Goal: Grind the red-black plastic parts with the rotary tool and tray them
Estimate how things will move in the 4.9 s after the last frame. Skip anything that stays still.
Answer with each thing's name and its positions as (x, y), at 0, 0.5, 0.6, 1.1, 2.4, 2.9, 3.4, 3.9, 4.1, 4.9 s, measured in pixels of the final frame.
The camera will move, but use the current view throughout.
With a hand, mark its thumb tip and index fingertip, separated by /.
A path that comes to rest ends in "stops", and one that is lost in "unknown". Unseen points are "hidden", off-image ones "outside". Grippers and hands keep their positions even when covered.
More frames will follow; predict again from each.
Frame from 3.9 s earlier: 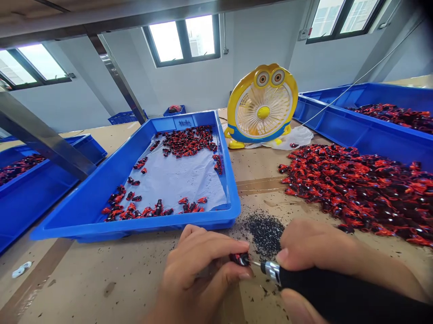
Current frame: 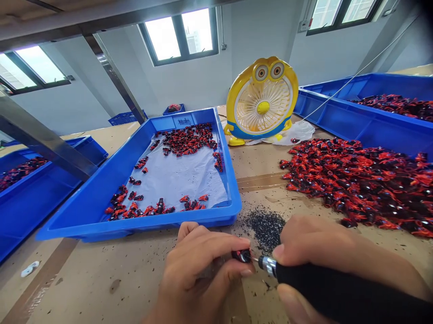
small red-black plastic part: (242, 256) (243, 257) (243, 257) (243, 255) (236, 248) (240, 256) (240, 260) (244, 261) stops
black rotary tool: (335, 291) (333, 289) (333, 289) (331, 286) (381, 296) (402, 300) (376, 289) (356, 292) (353, 294) (349, 296)
right hand: (273, 270)/(279, 266) (274, 265)/(281, 268) (276, 263)/(283, 269) (265, 265)/(275, 251) (316, 293)/(309, 268) outside/(329, 268) (274, 297)/(294, 258) (280, 273)/(288, 268) (274, 275)/(284, 273) (273, 277)/(289, 279)

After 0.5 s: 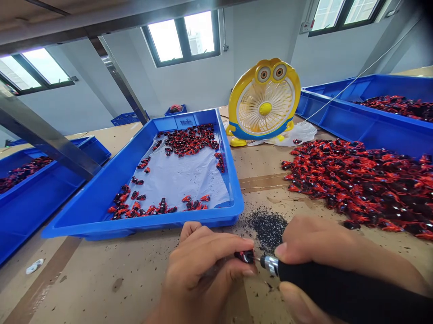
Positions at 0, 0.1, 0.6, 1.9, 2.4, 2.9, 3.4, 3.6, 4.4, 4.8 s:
small red-black plastic part: (246, 257) (245, 257) (245, 255) (238, 248) (243, 256) (243, 260) (247, 261) stops
black rotary tool: (337, 289) (336, 289) (334, 286) (385, 296) (406, 300) (380, 289) (360, 292) (357, 294) (353, 296) (354, 297)
left hand: (254, 259)/(255, 248) (255, 257)/(254, 247) (255, 257)/(255, 247) (252, 253)/(247, 243) (256, 263)/(249, 247) (250, 260)/(250, 246) (254, 263)/(256, 253) stops
right hand: (277, 265)/(284, 268) (279, 263)/(286, 269) (268, 265)/(278, 251) (319, 293)/(313, 268) outside/(333, 268) (278, 296)/(297, 258) (283, 273)/(291, 268) (277, 275)/(288, 272) (276, 276)/(293, 278) (280, 270)/(295, 275)

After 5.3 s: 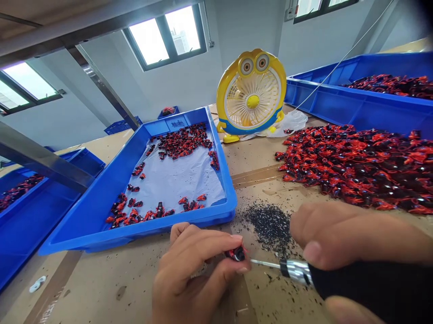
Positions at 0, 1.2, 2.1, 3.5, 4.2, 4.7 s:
small red-black plastic part: (236, 254) (242, 263) (248, 261) (251, 264) (254, 267) (256, 269)
black rotary tool: (369, 289) hidden (375, 287) (377, 314) (386, 310) (365, 318)
left hand: (244, 258)/(241, 245) (252, 267)/(239, 259) (257, 262)/(256, 254) (266, 271)/(259, 255) (261, 264)/(256, 260) (253, 262)/(257, 262)

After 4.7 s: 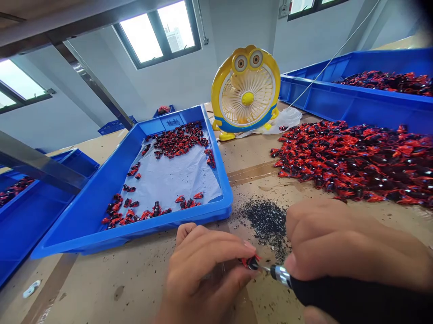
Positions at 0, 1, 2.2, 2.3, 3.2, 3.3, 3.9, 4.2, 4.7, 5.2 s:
small red-black plastic part: (251, 263) (247, 260) (235, 251) (235, 252) (239, 254) (240, 254) (240, 253) (243, 255) stops
black rotary tool: (352, 302) (340, 270) (370, 253) (371, 260) hidden hidden (356, 264) (358, 269) (352, 268) (359, 270)
left hand: (249, 256)/(252, 256) (252, 259)/(249, 250) (238, 251)/(234, 244) (239, 251)/(234, 244) (245, 255)/(239, 247) (245, 254)/(241, 247) (247, 255)/(241, 246) (251, 257)/(246, 248) (249, 254)/(247, 249) (247, 253)/(246, 248)
right hand: (288, 277)/(293, 283) outside/(271, 268) unknown

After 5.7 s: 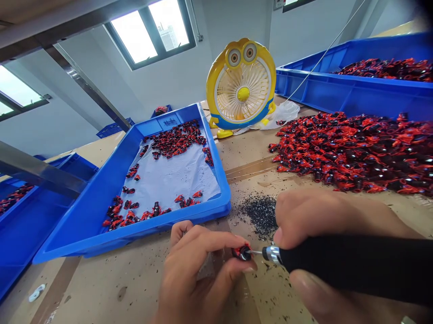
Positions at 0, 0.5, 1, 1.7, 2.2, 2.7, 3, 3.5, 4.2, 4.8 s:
black rotary tool: (345, 263) (350, 266) (352, 270) (352, 274) (326, 278) (358, 264) (365, 268) (362, 263) hidden (340, 258)
left hand: (245, 251)/(243, 248) (243, 252)/(239, 245) (236, 246)/(237, 247) (242, 250)/(240, 250) (244, 252)/(244, 252) (244, 253)/(238, 248) (239, 250)/(238, 249) (246, 255)/(240, 245) (242, 251)/(234, 249) (260, 257)/(239, 254)
right hand: (259, 305)/(281, 247) (293, 270)/(293, 257) (260, 312)/(285, 245) outside/(293, 265) (262, 255)/(268, 263) (285, 290)/(294, 247) (264, 313)/(286, 237) unknown

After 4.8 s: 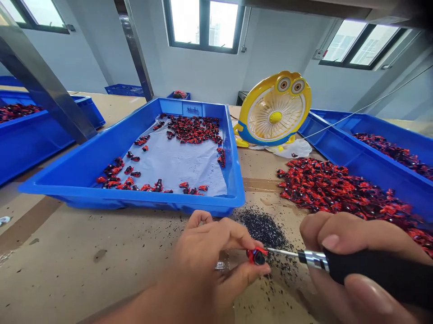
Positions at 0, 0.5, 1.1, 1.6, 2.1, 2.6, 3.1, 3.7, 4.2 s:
black rotary tool: (380, 274) (391, 266) (392, 283) (375, 284) (372, 287) (362, 284) (356, 283) (357, 284) (423, 273)
left hand: (263, 262)/(253, 252) (244, 253)/(249, 250) (241, 248)/(251, 250) stops
right hand: (322, 273)/(328, 240) (352, 268)/(349, 255) (358, 281)/(332, 261) (328, 281)/(312, 265) (327, 280)/(316, 268) (300, 271)/(298, 265) (280, 282)/(292, 253) (286, 267)/(291, 259) (379, 267)/(350, 253)

